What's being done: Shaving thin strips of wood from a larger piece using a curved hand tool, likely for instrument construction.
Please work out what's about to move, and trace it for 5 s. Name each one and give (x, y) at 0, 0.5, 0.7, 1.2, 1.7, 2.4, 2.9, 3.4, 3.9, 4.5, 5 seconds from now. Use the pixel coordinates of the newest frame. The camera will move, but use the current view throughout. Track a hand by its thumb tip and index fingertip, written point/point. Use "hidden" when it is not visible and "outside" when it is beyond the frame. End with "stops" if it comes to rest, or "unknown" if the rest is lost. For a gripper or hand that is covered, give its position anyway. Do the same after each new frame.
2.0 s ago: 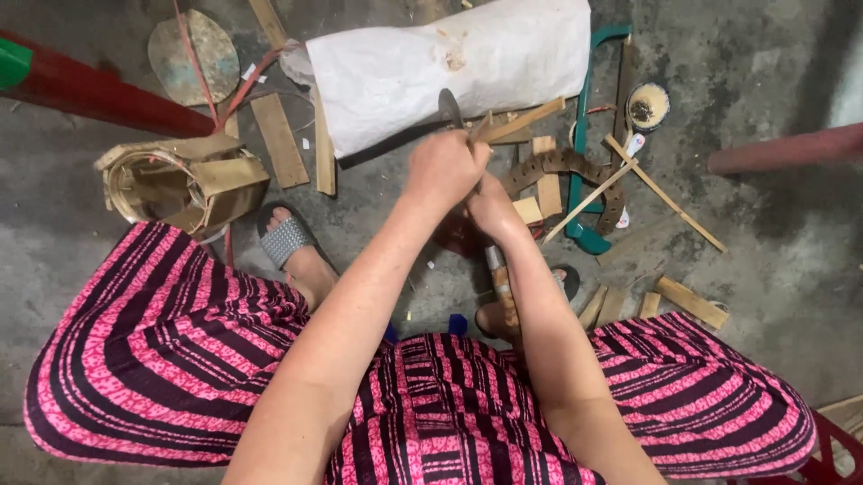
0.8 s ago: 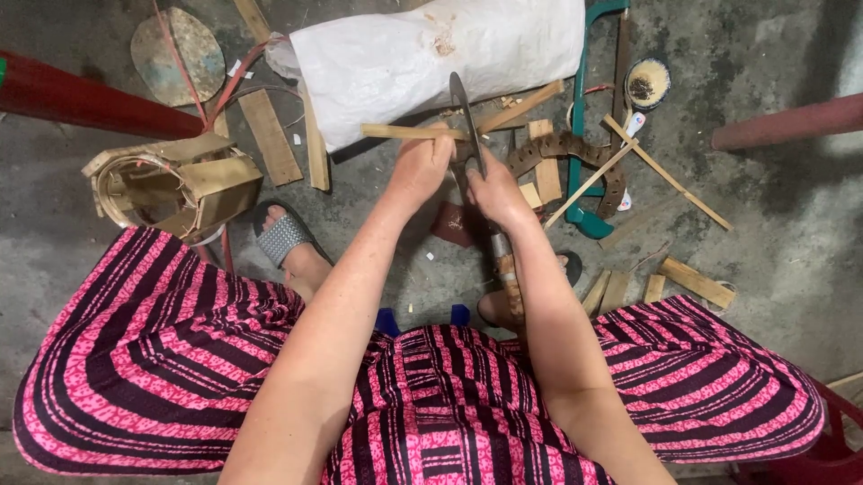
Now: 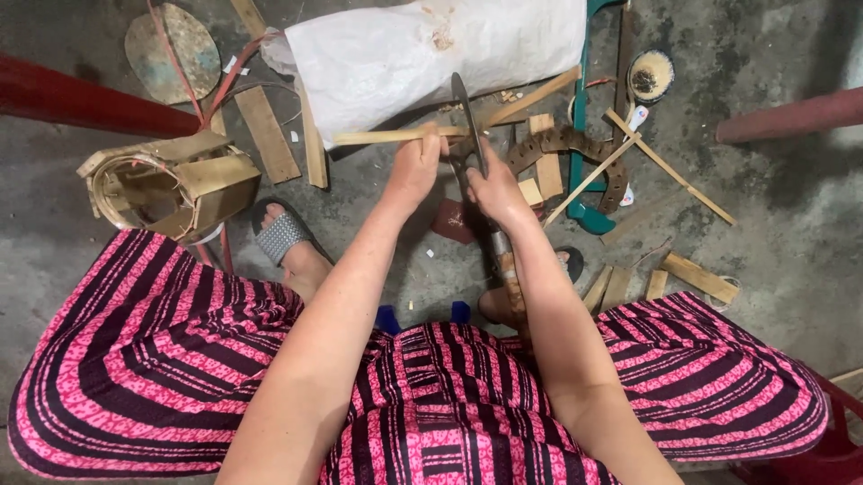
curved billhook knife with wooden handle: (488, 193) (490, 184) (489, 182) (490, 182) (481, 196) (461, 201) (436, 192) (424, 198) (502, 204) (569, 194) (579, 186)
flat bamboo strip: (438, 132) (430, 134) (431, 134) (438, 134) (442, 137) (417, 130) (337, 124) (258, 165) (176, 112) (367, 124) (450, 130)
left hand: (432, 133)/(443, 155) (423, 135)/(436, 155) (428, 137)/(440, 158) (418, 142)/(428, 163) (404, 139)/(416, 164) (423, 132)/(413, 121) (289, 103)/(343, 141) (227, 116)/(288, 160) outside (235, 94)/(253, 103) (330, 112)/(356, 105)
right hand: (471, 173)/(478, 145) (475, 164)/(480, 140) (473, 167)/(480, 140) (472, 166)/(478, 142) (464, 174)/(470, 147) (442, 171)/(441, 139) (428, 180)/(418, 121) (409, 188)/(393, 126) (493, 165)/(488, 117) (551, 140)/(526, 100) (595, 113)/(549, 110)

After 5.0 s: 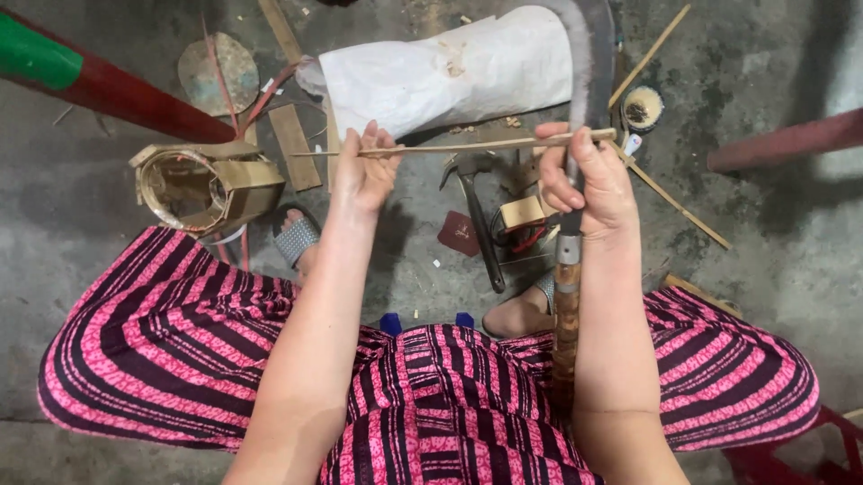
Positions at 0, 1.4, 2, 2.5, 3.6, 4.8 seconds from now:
curved billhook knife with wooden handle: (572, 195) (484, 192) (471, 211) (486, 209) (492, 208) (495, 204)
flat bamboo strip: (456, 147) (459, 170) (443, 174) (456, 185) (465, 185) (466, 186)
left hand: (348, 130)/(371, 125) (435, 157)/(480, 162) (426, 151)/(459, 187) (446, 165)/(466, 205) stops
right hand: (584, 129)/(544, 127) (456, 174)/(450, 184) (496, 189)/(440, 160) (459, 246)/(451, 211) (453, 242)/(455, 198) (454, 233)/(464, 213)

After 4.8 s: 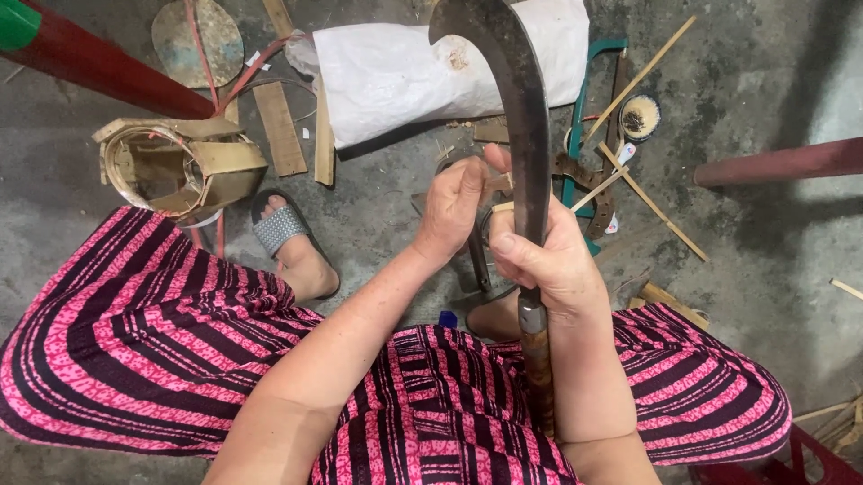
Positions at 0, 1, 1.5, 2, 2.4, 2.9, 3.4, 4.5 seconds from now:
curved billhook knife with wooden handle: (531, 209) (533, 206) (519, 207) (503, 215) (506, 219) (517, 217) stops
flat bamboo strip: (491, 185) (497, 184) (477, 178) (466, 179) stops
left hand: (472, 159)/(481, 203) (476, 171)/(509, 174) (466, 155)/(481, 191) (455, 155)/(463, 192) (460, 148)/(471, 189) (450, 150)/(471, 179) (450, 153)/(464, 189) (451, 155)/(464, 183)
right hand: (486, 235)/(496, 215) (484, 230)/(510, 223) (481, 214)/(477, 165) (467, 219)/(463, 176) (470, 226)/(466, 171) (485, 225)/(487, 161) (479, 238)/(481, 170) (482, 220)/(482, 158)

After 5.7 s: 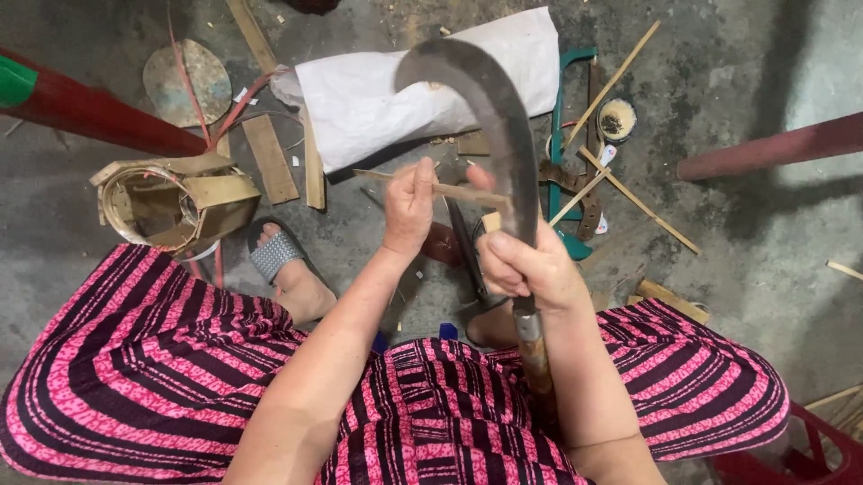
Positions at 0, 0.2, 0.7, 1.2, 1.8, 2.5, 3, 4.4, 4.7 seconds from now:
curved billhook knife with wooden handle: (523, 222) (513, 224) (513, 221) (499, 219) (485, 223) (489, 223) (497, 217) (483, 222) (471, 226)
flat bamboo strip: (438, 189) (440, 189) (436, 190) (438, 188) (461, 189) (474, 184) (471, 170) (438, 173) (427, 174)
left hand: (423, 160)/(431, 205) (424, 160)/(432, 203) (424, 160)/(429, 204) (425, 163)/(433, 204) (490, 180)/(453, 205) (484, 175)/(455, 204) (469, 168)/(445, 200) (411, 164)/(410, 195) (398, 165)/(397, 201)
right hand: (494, 235)/(473, 172) (485, 231)/(478, 175) (487, 211)/(486, 258) (475, 216)/(478, 236) (471, 218)/(461, 190) (470, 212)/(462, 217) (477, 204)/(468, 213) (464, 209)/(470, 163) (453, 217)/(457, 173)

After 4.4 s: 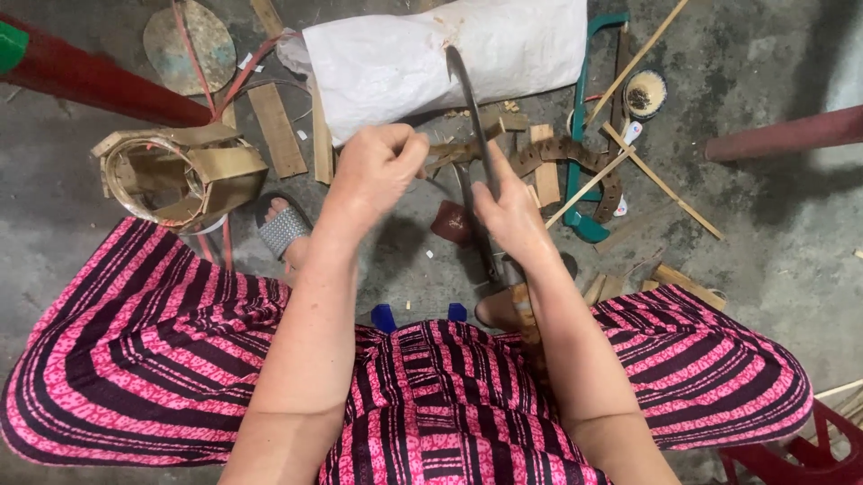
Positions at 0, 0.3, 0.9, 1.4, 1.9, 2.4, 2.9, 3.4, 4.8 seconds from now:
curved billhook knife with wooden handle: (498, 205) (485, 208) (469, 212) (494, 207) (495, 207) (460, 219) (465, 216) (473, 208) (461, 205)
flat bamboo strip: (452, 152) (439, 153) (438, 151) (509, 129) (511, 128) (439, 139) (422, 147) (421, 152) (415, 160)
left hand: (422, 141)/(421, 175) (409, 143)/(407, 181) (414, 124)/(404, 171) (401, 129)/(409, 169) (411, 133)/(418, 147) (448, 143)/(435, 135) (424, 139)/(418, 143) (405, 131)/(406, 141) (424, 146)/(422, 168)
right hand: (478, 190)/(486, 141) (466, 198)/(471, 152) (440, 202)/(447, 159) (467, 184)/(473, 187) (470, 175)/(471, 213) (442, 207)/(437, 163) (445, 195)/(440, 154) (455, 189)/(447, 149) (439, 189)/(429, 160)

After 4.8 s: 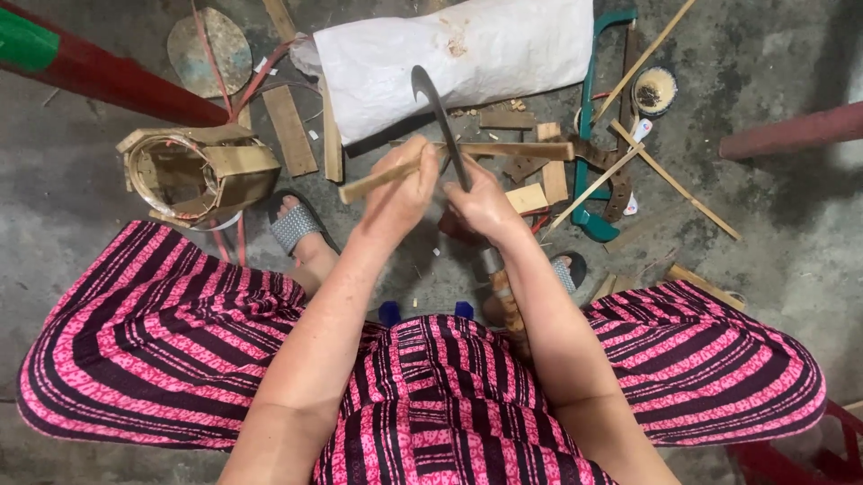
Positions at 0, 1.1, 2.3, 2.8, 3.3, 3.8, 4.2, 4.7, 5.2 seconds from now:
curved billhook knife with wooden handle: (472, 205) (458, 210) (463, 219) (464, 216) (465, 215) (465, 215) (468, 220) (448, 224) (439, 243)
flat bamboo strip: (425, 159) (397, 170) (400, 173) (402, 168) (410, 161) (412, 153) (412, 166) (451, 151) (175, 169)
left hand: (433, 145)/(431, 167) (430, 158)/(435, 175) (422, 166)/(428, 186) (429, 164)/(431, 186) (433, 154)/(428, 170) (430, 153)/(427, 181) (444, 150)/(424, 161) (470, 150)/(462, 172) (105, 143)/(82, 124)
right hand: (450, 189)/(441, 160) (441, 201)/(444, 153) (446, 200)/(448, 162) (451, 197)/(451, 157) (448, 196)/(451, 160) (451, 193)/(453, 162) (449, 193)/(450, 158) (427, 211)/(430, 176) (430, 222)/(432, 183)

